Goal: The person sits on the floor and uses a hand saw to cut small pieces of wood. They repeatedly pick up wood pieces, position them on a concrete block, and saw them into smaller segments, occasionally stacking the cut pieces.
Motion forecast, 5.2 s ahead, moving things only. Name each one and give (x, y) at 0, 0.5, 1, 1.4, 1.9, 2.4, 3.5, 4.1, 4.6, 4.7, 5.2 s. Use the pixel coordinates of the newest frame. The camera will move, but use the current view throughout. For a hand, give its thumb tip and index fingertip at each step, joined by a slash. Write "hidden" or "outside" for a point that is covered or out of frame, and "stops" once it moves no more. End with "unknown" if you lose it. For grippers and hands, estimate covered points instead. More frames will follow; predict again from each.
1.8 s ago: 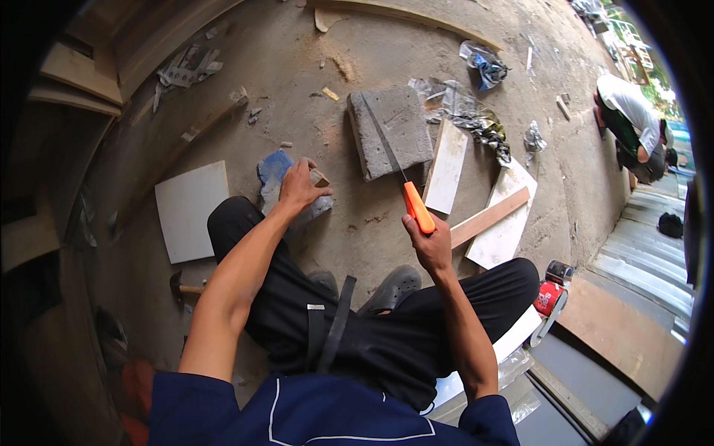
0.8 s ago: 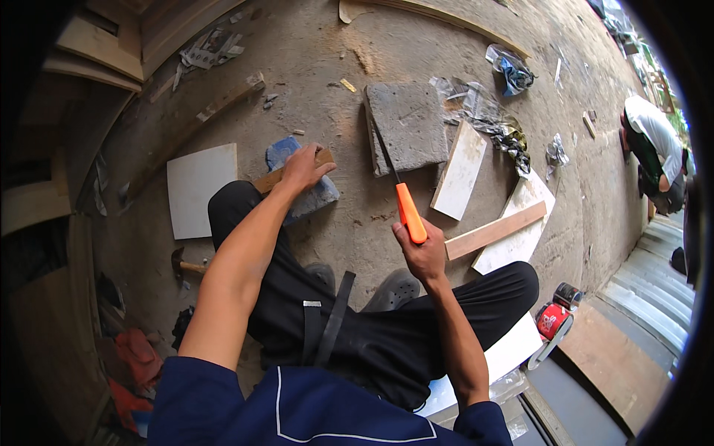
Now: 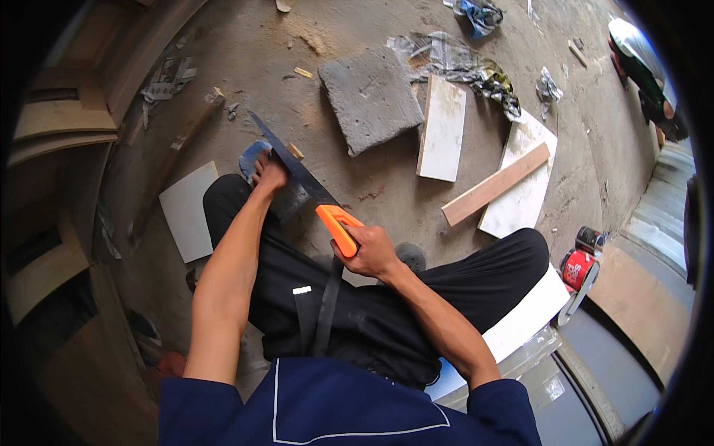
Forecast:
hand saw with orange handle: (317, 195) (325, 191) (327, 194) (330, 193) (331, 194) (334, 194) (322, 188) (327, 188) (329, 195) (331, 201) (335, 201)
left hand: (289, 163)/(276, 150) (291, 162)/(281, 149) (293, 160)/(283, 151) (294, 156)/(284, 148) (294, 156)/(282, 147) (293, 156)/(280, 147) (295, 157)/(281, 148) (293, 153)/(282, 144) (280, 145)/(281, 154) stops
right hand: (334, 245)/(342, 239) (341, 240)/(349, 236) (345, 246)/(355, 243) (350, 244)/(357, 239) (351, 244)/(356, 241) (353, 246)/(359, 241) (337, 238)/(346, 235) (351, 238)/(358, 237) (347, 250)/(356, 249) (351, 254)/(360, 253) (357, 253)/(367, 251)

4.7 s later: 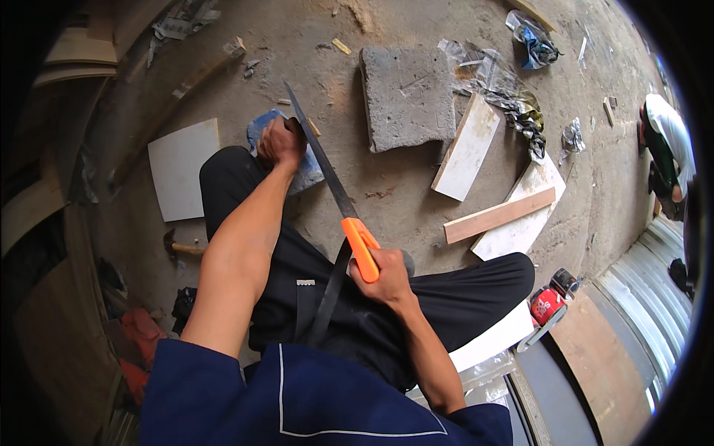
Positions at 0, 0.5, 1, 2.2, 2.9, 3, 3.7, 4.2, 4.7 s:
hand saw with orange handle: (341, 198) (345, 199) (349, 208) (321, 156) (327, 159) (324, 156) (327, 162) stops
left hand: (289, 119)/(287, 128) (288, 118)/(287, 127) (286, 118)/(284, 125) (291, 123)/(290, 123) (297, 125)/(293, 124) (297, 125)/(292, 124) (295, 122)/(292, 121) (299, 134)/(295, 129) (295, 123)/(292, 133)
right hand: (353, 260)/(362, 260) (359, 259)/(369, 259) (362, 270)/(369, 269) (330, 212)/(343, 211) (335, 217)/(347, 217) stops

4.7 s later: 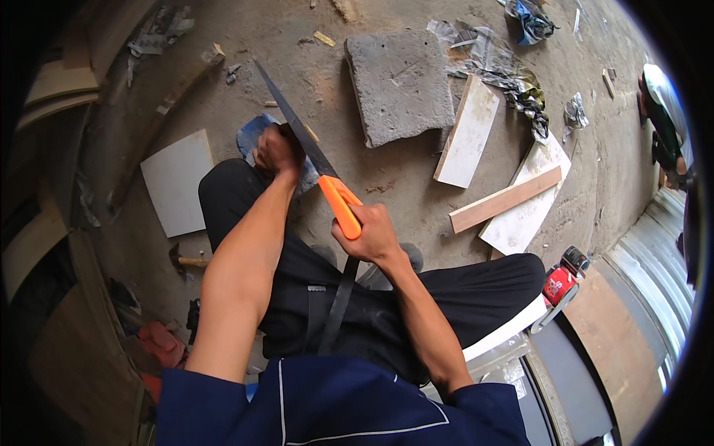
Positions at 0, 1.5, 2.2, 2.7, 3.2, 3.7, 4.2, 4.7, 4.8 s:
hand saw with orange handle: (321, 167) (372, 209) (310, 153) (315, 153) (322, 173) (311, 150) (310, 149) (350, 204) (343, 193)
right hand: (338, 226)/(346, 225) (385, 277)/(392, 274) (323, 210)/(337, 207) (333, 216)/(342, 215) (338, 240)/(349, 235) (326, 208)/(339, 208) (324, 207)/(336, 204) (368, 265)/(374, 260) (358, 257)/(367, 250)

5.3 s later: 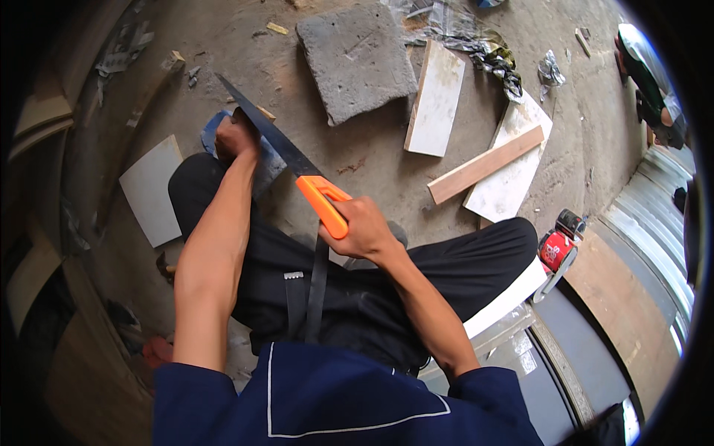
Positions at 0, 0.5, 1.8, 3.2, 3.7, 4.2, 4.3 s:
hand saw with orange handle: (298, 166) (302, 163) (276, 139) (303, 173) (293, 157) (304, 175) (310, 174)
short brown wood piece: (266, 115) (260, 115) (272, 120) (261, 130) (265, 125) (257, 122) (257, 121)
right hand: (329, 237)/(337, 229) (327, 229)/(337, 220) (304, 202)/(313, 197) (325, 230)/(334, 228) (315, 225)/(328, 221) (333, 238)/(343, 234) (332, 231)/(340, 226)

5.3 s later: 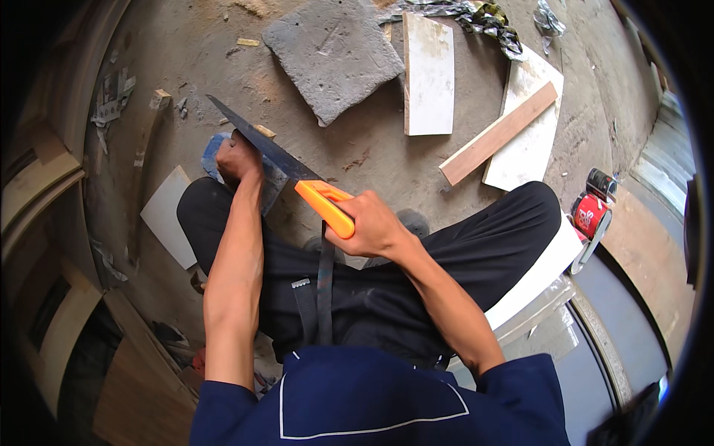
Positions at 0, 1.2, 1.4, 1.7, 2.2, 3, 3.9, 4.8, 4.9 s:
hand saw with orange handle: (296, 173) (297, 162) (316, 136) (324, 133) (336, 141) (316, 161) (297, 177) stops
short brown wood piece: (263, 133) (253, 138) (255, 142) (241, 155) (242, 152) (246, 150) (262, 133) stops
left hand: (238, 128)/(240, 147) (238, 128)/(240, 139) (243, 123)/(248, 123) (249, 128)/(248, 119) (252, 118)/(246, 120) (230, 115)/(226, 125) (256, 133)/(247, 136) (235, 128)/(241, 143) (238, 126)/(243, 141)
right hand: (319, 224)/(328, 216) (329, 219)/(340, 215) (335, 201)/(348, 200) (346, 197)/(356, 197) (353, 205)/(363, 205) (343, 214)/(351, 209) (330, 234)/(340, 228) (340, 241)/(348, 235) (341, 241)/(349, 235)

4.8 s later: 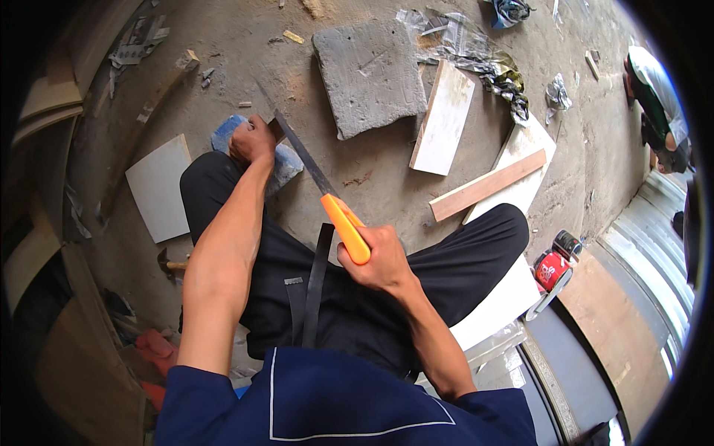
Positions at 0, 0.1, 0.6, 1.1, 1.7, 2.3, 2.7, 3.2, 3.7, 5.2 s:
hand saw with orange handle: (321, 185) (318, 183) (301, 152) (318, 165) (324, 190) (330, 202) (315, 196) (322, 185) (326, 191) (320, 182)
right hand: (342, 248)/(349, 243) (342, 248)/(351, 244) (330, 212)/(341, 212) (346, 230)/(357, 228) (341, 255)/(351, 250) (343, 263)/(348, 255) (343, 260)/(349, 258) (342, 249)/(350, 246) (338, 246)/(345, 243) (345, 241)/(353, 237)

